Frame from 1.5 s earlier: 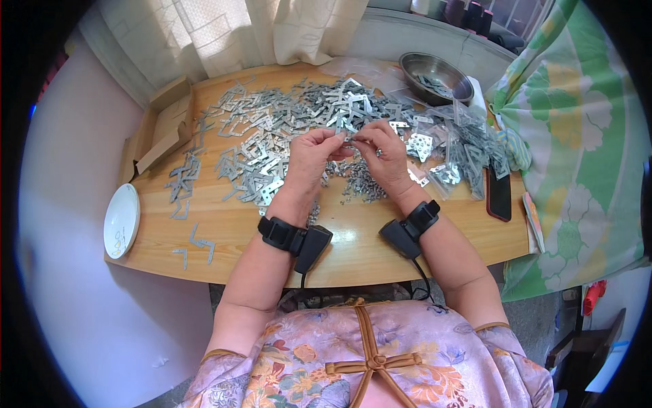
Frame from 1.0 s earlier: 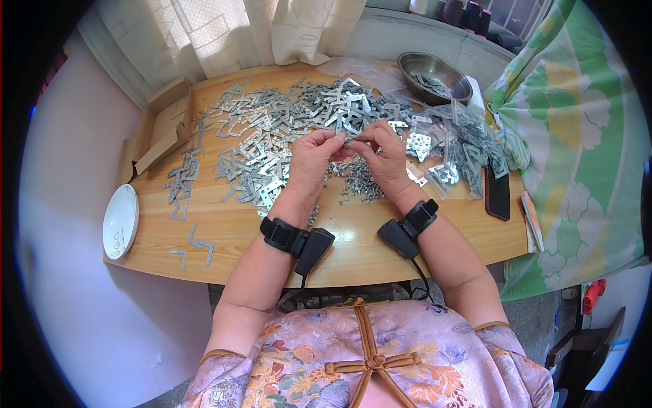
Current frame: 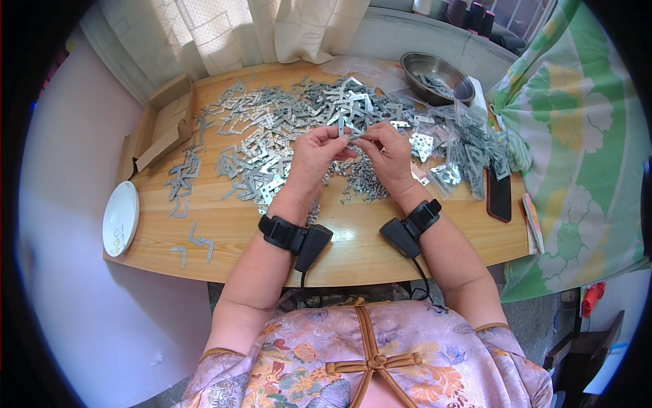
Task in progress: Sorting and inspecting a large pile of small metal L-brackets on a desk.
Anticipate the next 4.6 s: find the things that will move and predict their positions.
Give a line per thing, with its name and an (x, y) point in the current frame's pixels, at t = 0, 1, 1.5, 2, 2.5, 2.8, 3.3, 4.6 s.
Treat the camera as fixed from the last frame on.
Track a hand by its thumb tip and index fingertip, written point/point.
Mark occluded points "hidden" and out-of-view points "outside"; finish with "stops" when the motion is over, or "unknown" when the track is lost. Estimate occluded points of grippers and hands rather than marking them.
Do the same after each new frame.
small metal L-bracket: (348, 133) (346, 133) (317, 125) (324, 129) (355, 131) (415, 92) hidden hidden
left hand: (346, 137)/(351, 131) (349, 137)/(352, 129) (326, 124)/(324, 122) (327, 126)/(331, 130) (324, 125)/(327, 130) (327, 127)/(330, 131) (328, 129)/(330, 132) (334, 135)/(335, 134)
right hand: (359, 141)/(366, 137) (358, 140)/(366, 139) (350, 167)/(354, 163) (354, 160)/(358, 155) (362, 142)/(365, 142) (425, 100)/(423, 91) (374, 144)/(375, 140) (360, 144)/(360, 138)

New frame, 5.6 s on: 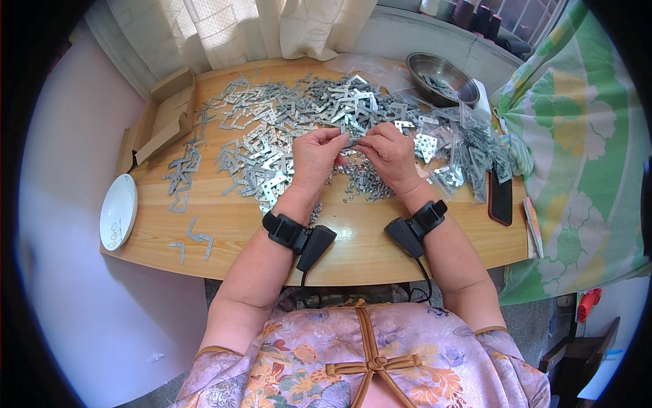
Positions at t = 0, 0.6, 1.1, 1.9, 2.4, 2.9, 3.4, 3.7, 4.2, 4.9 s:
small metal L-bracket: (348, 141) (349, 142) (350, 143) (349, 146) (350, 141) (353, 139) (352, 137) (345, 130) (356, 134) (368, 134)
left hand: (348, 135)/(346, 134) (349, 135)/(347, 133) (350, 135)/(349, 134) (348, 138)/(347, 137) (349, 135)/(347, 135) (350, 136)/(348, 136) (350, 136)/(348, 136) (348, 133)/(346, 134) (353, 135)/(350, 137) (363, 144)/(364, 131)
right hand: (359, 147)/(364, 141) (358, 149)/(364, 144) (359, 150)/(366, 148) (356, 154)/(360, 150) (357, 148)/(362, 139) (358, 147)/(366, 138) (359, 144)/(365, 137) (364, 141)/(372, 137) (364, 139)/(369, 136) (371, 128)/(366, 142)

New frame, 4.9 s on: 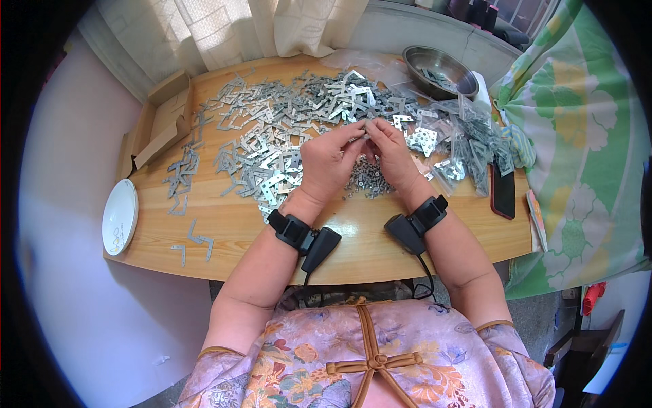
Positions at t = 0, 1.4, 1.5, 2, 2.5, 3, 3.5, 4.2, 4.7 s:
small metal L-bracket: (366, 130) (365, 131) (367, 130) (359, 129) (345, 141) (336, 143) (337, 142) (340, 140) (343, 142)
left hand: (360, 140)/(361, 126) (357, 140)/(363, 129) (357, 140)/(363, 129) (355, 137)/(354, 132) (343, 125)/(346, 134) (333, 121)/(335, 131) (335, 125)/(337, 132) (339, 127)/(347, 132) (345, 128)/(350, 140)
right hand: (368, 123)/(364, 138) (367, 129)/(359, 144) (369, 131)/(359, 143) (369, 127)/(366, 136) (353, 143)/(355, 155) (349, 170)/(353, 160) (355, 158)/(361, 153) (363, 137)/(363, 131) (362, 137)/(362, 132)

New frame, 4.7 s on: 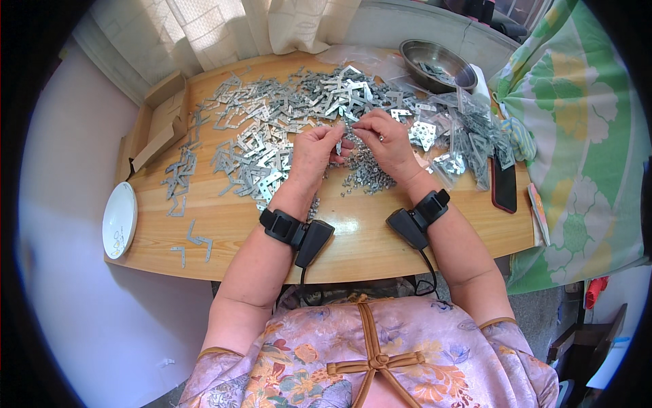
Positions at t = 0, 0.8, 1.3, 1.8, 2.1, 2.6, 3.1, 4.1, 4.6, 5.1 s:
small metal L-bracket: (340, 138) (341, 140) (343, 140) (344, 139) (344, 139) (345, 137) (347, 138) (360, 123) (361, 118) (364, 123)
left hand: (341, 124)/(347, 136) (341, 125)/(347, 135) (342, 125)/(351, 136) (342, 124)/(350, 133) (344, 126)/(352, 133) (346, 125)/(352, 138) (345, 130)/(351, 137) (358, 134)/(358, 125) (361, 136)/(362, 123) (363, 135)/(363, 122)
right hand: (359, 132)/(360, 128) (358, 132)/(362, 127) (356, 135)/(360, 129) (359, 134)/(361, 128) (359, 134)/(362, 128) (360, 137)/(362, 133) (355, 133)/(357, 125) (363, 120)/(363, 126) stops

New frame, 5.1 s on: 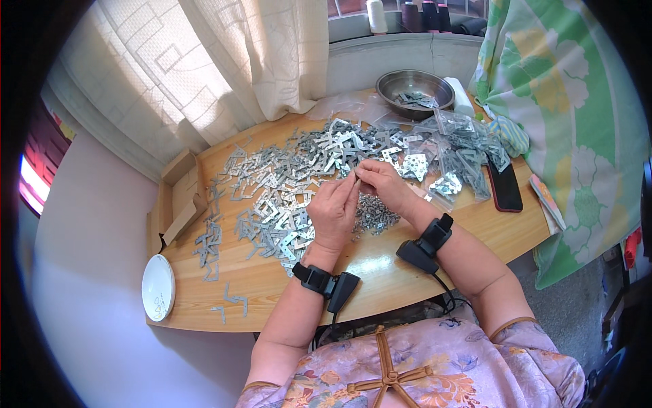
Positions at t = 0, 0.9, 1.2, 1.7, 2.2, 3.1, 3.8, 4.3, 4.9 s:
small metal L-bracket: (356, 173) (351, 175) (352, 172) (348, 177) (348, 176) (337, 183) (340, 190) (343, 182) (346, 180)
left hand: (357, 185)/(354, 174) (353, 186)/(352, 175) (353, 185)/(352, 173) (348, 185)/(349, 175) (346, 185)/(348, 177) (332, 178)/(342, 176) (333, 178)/(343, 182) (338, 179)/(345, 178) (343, 180)/(347, 174)
right hand: (357, 168)/(361, 183) (355, 168)/(358, 181) (354, 167)/(354, 181) (352, 171)/(353, 186) (353, 169)/(354, 183) (357, 186)/(361, 188) (365, 188)/(366, 185) (355, 177)/(354, 176) (354, 175)/(353, 173)

